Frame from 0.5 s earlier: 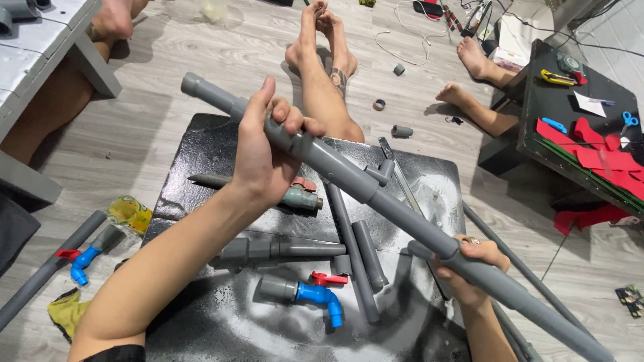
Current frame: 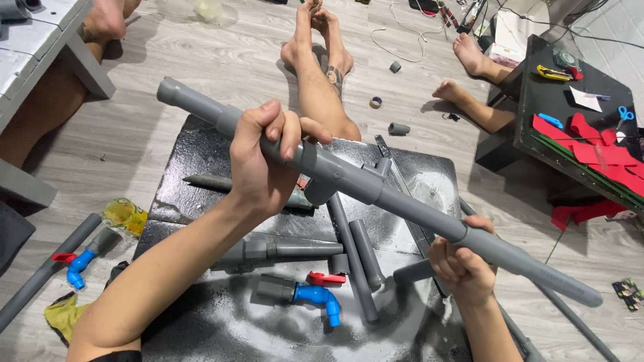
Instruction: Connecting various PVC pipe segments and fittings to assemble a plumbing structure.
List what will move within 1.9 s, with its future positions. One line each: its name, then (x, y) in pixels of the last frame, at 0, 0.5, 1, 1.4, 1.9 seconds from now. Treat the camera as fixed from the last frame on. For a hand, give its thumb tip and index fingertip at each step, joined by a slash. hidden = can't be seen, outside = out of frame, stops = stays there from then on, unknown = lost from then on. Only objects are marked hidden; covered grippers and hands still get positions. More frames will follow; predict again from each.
long gray PVC pipe assembly: (367, 187) (401, 175) (361, 192) (321, 157) (296, 158)
left hand: (269, 103)/(267, 136) (321, 137)/(289, 126) (357, 175)/(372, 171) (324, 142)/(332, 138) (317, 129)/(335, 142)
right hand: (464, 254)/(472, 219) (477, 234)/(475, 200) (465, 245)/(421, 204) (466, 214)/(479, 190) (456, 217)/(469, 201)

